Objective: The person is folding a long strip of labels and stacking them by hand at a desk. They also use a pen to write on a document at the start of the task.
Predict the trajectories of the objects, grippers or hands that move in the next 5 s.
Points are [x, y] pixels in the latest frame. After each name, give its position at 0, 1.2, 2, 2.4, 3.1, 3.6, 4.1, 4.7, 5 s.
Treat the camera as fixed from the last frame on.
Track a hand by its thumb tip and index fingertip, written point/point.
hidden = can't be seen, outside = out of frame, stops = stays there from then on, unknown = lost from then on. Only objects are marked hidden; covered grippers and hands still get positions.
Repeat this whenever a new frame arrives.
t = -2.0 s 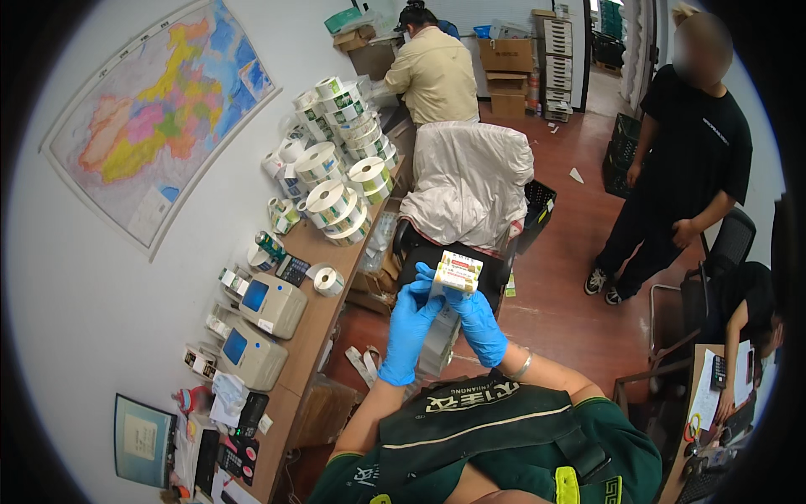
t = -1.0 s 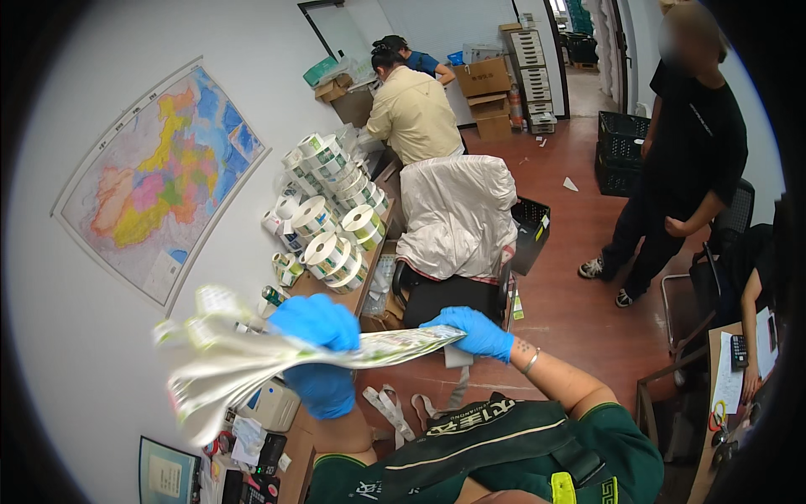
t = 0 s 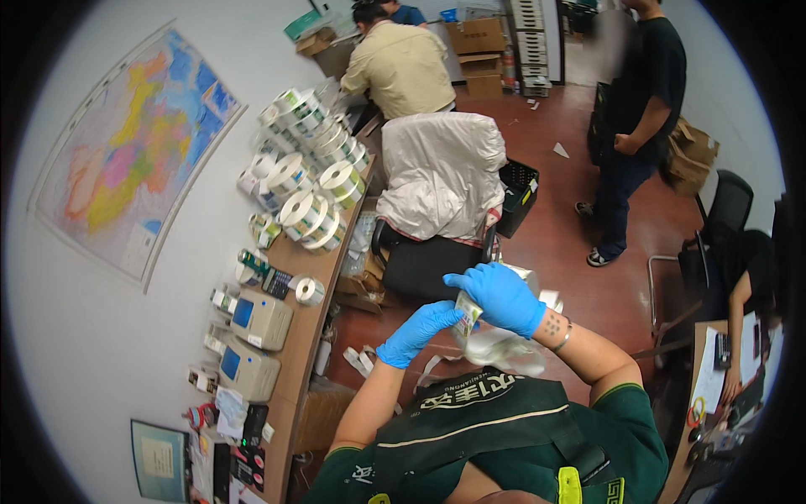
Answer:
long strip of printed labels: [476, 325] [504, 246] [545, 169] [546, 136] [528, 69] [527, 78] [574, 88] [537, 57] [520, 46]
left hand: [459, 314]/[469, 307] [477, 269]/[489, 241] [526, 214]/[532, 214] [543, 161]/[548, 163] [550, 61]/[545, 62] [514, 80]/[513, 80] [561, 83]/[562, 80] [531, 53]/[529, 54] [515, 45]/[515, 46]
right hand: [472, 307]/[452, 285] [531, 260]/[501, 247] [531, 143]/[510, 154] [554, 139]/[537, 139] [593, 141]/[583, 144] [583, 92]/[575, 100] [564, 88]/[562, 94] [544, 55]/[540, 60] [525, 40]/[519, 40]

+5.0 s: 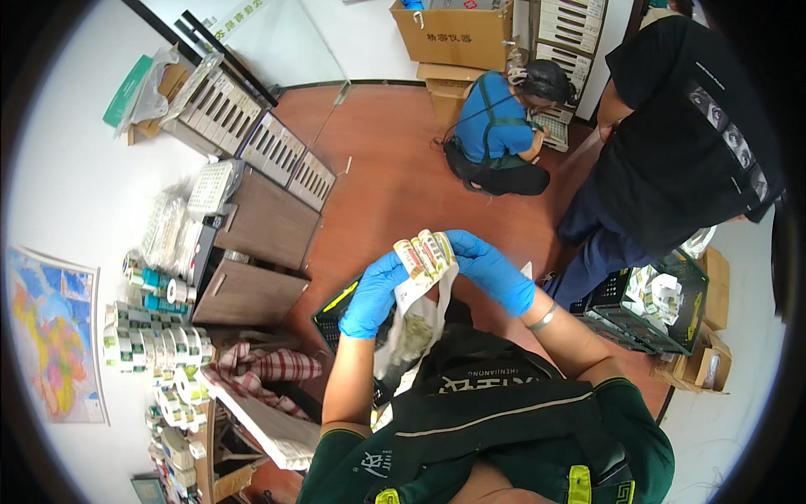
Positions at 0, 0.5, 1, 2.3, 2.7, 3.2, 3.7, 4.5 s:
long strip of printed labels: [421, 280] [452, 166] [525, 91] [537, 59] [492, 56] [542, 109] [539, 102] [468, 72]
left hand: [409, 265]/[417, 253] [441, 178]/[447, 172] [507, 120]/[513, 104] [550, 44]/[545, 39] outside outside/[520, 8] [545, 83]/[535, 76] outside
right hand: [449, 258]/[433, 242] [438, 165]/[436, 144] [545, 61]/[507, 43] [553, 127]/[519, 113] [511, 155]/[502, 123] [577, 108]/[575, 97] [549, 160]/[520, 115] [533, 210]/[521, 218]

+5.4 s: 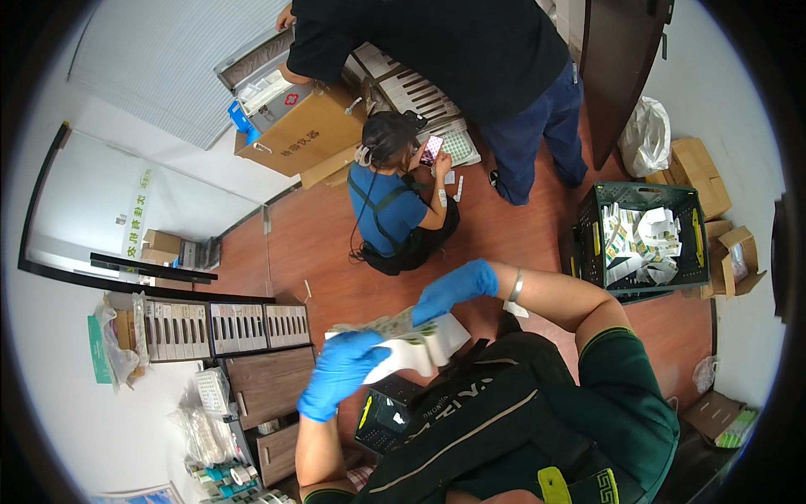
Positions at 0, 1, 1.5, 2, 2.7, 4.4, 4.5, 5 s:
long strip of printed labels: [401, 345] [403, 308] [362, 284] [228, 318] [253, 412] [238, 359] [290, 342] [477, 359]
left hand: [386, 353]/[382, 349] [399, 321]/[389, 303] [369, 323]/[364, 304] [248, 337]/[242, 313] [157, 449]/[140, 424] [209, 367]/[207, 343] [225, 339]/[219, 327] [442, 367]/[443, 343]
right hand: [422, 330]/[416, 332] [394, 322]/[379, 301] [376, 343]/[356, 301] [374, 357]/[334, 303] [407, 238]/[397, 234] [418, 360]/[408, 358] [434, 373]/[433, 380] [454, 384]/[446, 387]

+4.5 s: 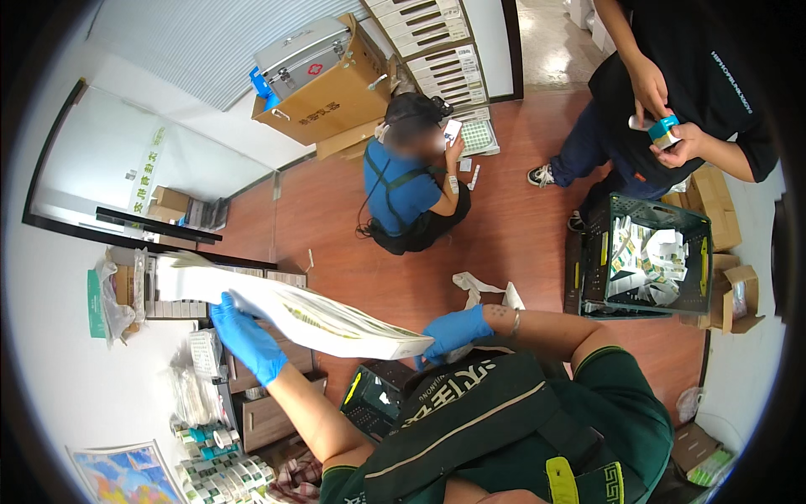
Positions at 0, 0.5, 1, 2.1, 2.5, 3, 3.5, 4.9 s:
long strip of printed labels: [290, 311] [472, 351] [407, 336] [417, 277] [326, 273] [325, 342] [427, 326] [418, 293]
left hand: [225, 302]/[220, 289] [436, 354]/[440, 330] [370, 340]/[370, 335] [415, 321]/[408, 290] [358, 317]/[356, 291] [293, 360]/[294, 351] [421, 318]/[418, 287] [416, 320]/[408, 308]
right hand: [428, 359]/[425, 365] [445, 373]/[437, 374] [427, 309]/[413, 306] [395, 299]/[370, 258] [410, 323]/[395, 308] [492, 192]/[477, 180] [423, 320]/[407, 296] [399, 323]/[392, 283]

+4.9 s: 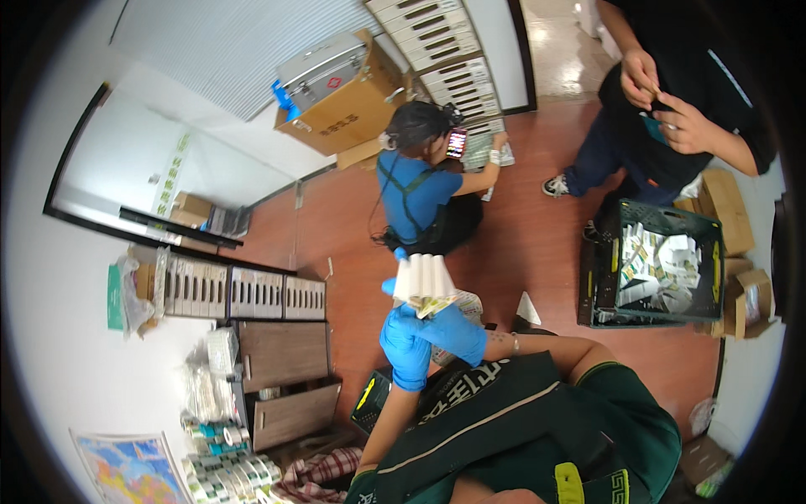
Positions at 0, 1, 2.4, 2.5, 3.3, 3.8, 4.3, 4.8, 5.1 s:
long strip of printed labels: [424, 290] [378, 331] [304, 286] [381, 244] [335, 167] [414, 198] [393, 126] [444, 79] [481, 76]
left hand: [422, 316]/[415, 304] [375, 341]/[362, 324] [293, 293]/[289, 279] [359, 253]/[351, 240] [287, 150]/[284, 150] [402, 185]/[411, 185] [380, 126]/[385, 124] [431, 81]/[436, 81] [460, 79]/[464, 72]
right hand: [404, 316]/[400, 280] [452, 323]/[440, 283] [458, 297]/[431, 238] [424, 301]/[397, 238] [395, 202]/[395, 215] [394, 195]/[401, 209] [422, 108]/[419, 104] [443, 88]/[451, 85] [458, 80]/[459, 77]

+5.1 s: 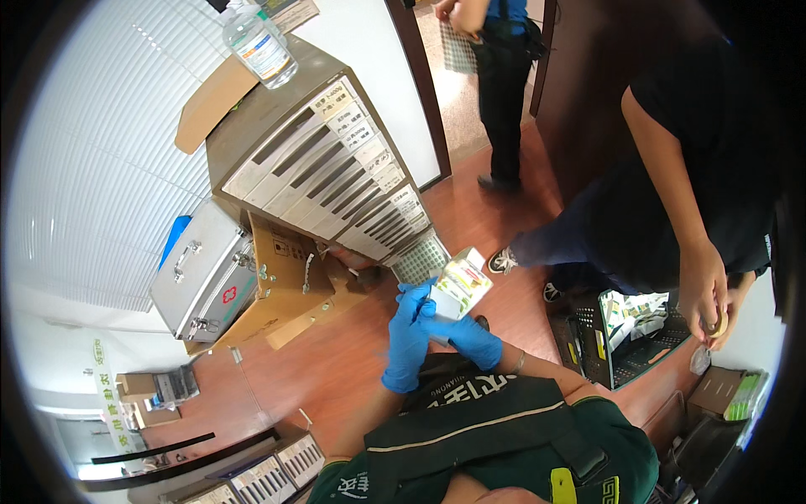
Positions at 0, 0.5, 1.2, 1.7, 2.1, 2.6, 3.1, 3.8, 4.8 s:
long strip of printed labels: [456, 290] [423, 303] [398, 311] [268, 329] [388, 372] [471, 453] [404, 404] [353, 322] [473, 308]
left hand: [426, 306]/[426, 285] [415, 315]/[412, 295] [395, 331]/[409, 316] [220, 342]/[240, 331] [305, 321]/[310, 305] [449, 443]/[454, 427] [388, 398]/[399, 389] [352, 334]/[370, 315] [436, 334]/[446, 325]
right hand: [429, 318]/[418, 290] [413, 308]/[409, 275] [377, 362]/[378, 339] [408, 375]/[399, 362] [449, 440]/[436, 432] [451, 457]/[447, 454] [443, 407]/[433, 381] [321, 343]/[333, 309] [437, 323]/[433, 313]

